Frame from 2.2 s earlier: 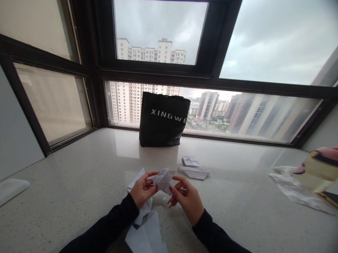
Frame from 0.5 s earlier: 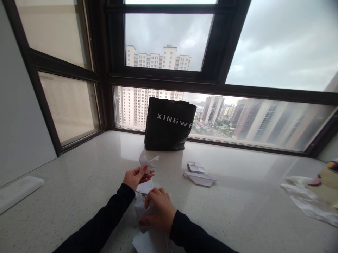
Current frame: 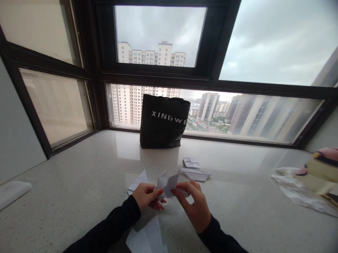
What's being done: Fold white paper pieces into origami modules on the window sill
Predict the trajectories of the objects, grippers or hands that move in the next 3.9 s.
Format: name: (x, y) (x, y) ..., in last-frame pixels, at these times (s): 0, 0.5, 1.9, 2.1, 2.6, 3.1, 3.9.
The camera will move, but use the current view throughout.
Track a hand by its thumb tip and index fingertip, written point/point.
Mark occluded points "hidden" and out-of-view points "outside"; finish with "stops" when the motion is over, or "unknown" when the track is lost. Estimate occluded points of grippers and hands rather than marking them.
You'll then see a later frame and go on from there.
small folded white origami module: (162, 183) (163, 187) (160, 195) stops
small folded white origami module: (172, 186) (172, 187) (171, 199) (171, 197) (170, 198) (171, 194) (171, 193)
left hand: (165, 191)/(165, 197) (168, 202)/(170, 201) (168, 200)/(165, 183) (165, 192)/(165, 193) (166, 197)/(167, 195) (164, 198)/(165, 197) (159, 203)/(164, 193)
right hand: (174, 193)/(175, 194) (172, 192)/(174, 191) (168, 198)/(168, 200) (167, 201)/(165, 198) (171, 194)/(170, 197) (170, 195)/(171, 195) (169, 199)/(172, 199)

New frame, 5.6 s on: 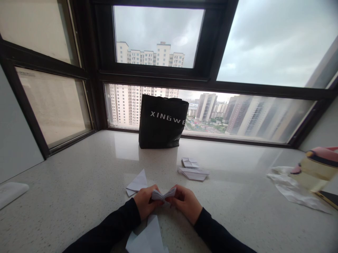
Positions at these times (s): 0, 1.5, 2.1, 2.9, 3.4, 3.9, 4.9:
small folded white origami module: (158, 195) (194, 184) (193, 184) (193, 184) (193, 184) (193, 184) hidden
small folded white origami module: (170, 193) (200, 187) stops
folded white paper triangle: (137, 183) (137, 183) (141, 184) (159, 192) (159, 178) hidden (161, 182)
folded white paper triangle: (148, 233) (148, 233) (148, 233) (148, 233) (148, 233) (172, 192) (171, 189)
left hand: (162, 204)/(159, 203) (142, 172)/(144, 169) (141, 183)/(135, 180) (158, 190)/(161, 185) (162, 186)/(168, 189) unknown
right hand: (166, 199)/(169, 199) (201, 184)/(208, 181) (157, 235)/(164, 220) (172, 199)/(170, 192) (164, 206)/(168, 202) (176, 188)/(178, 192) (176, 193)/(177, 191)

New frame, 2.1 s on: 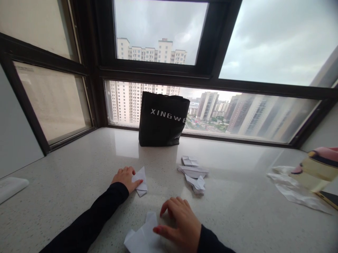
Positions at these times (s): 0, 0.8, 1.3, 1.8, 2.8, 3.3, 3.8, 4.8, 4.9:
folded white paper triangle: (140, 181) (158, 189) (158, 175) hidden (160, 179) (165, 170) (164, 172) (163, 180) (162, 180)
folded white paper triangle: (145, 231) (145, 231) (145, 231) (171, 189) (170, 186) (170, 187) (170, 188) (162, 190) (160, 191)
folded white paper triangle: (162, 245) (162, 245) (162, 245) (162, 245) (162, 245) (162, 245) (162, 245) (175, 185) (173, 185)
left hand: (140, 180)/(135, 177) (157, 188)/(161, 182) (161, 183)/(168, 186) unknown
right hand: (155, 231)/(163, 216) (171, 196)/(169, 190) (163, 203)/(167, 199) (176, 186)/(177, 190) (175, 190)/(176, 189) (171, 193)/(174, 188) (172, 192)/(181, 173) (178, 185)/(181, 184) (176, 186)/(180, 185)

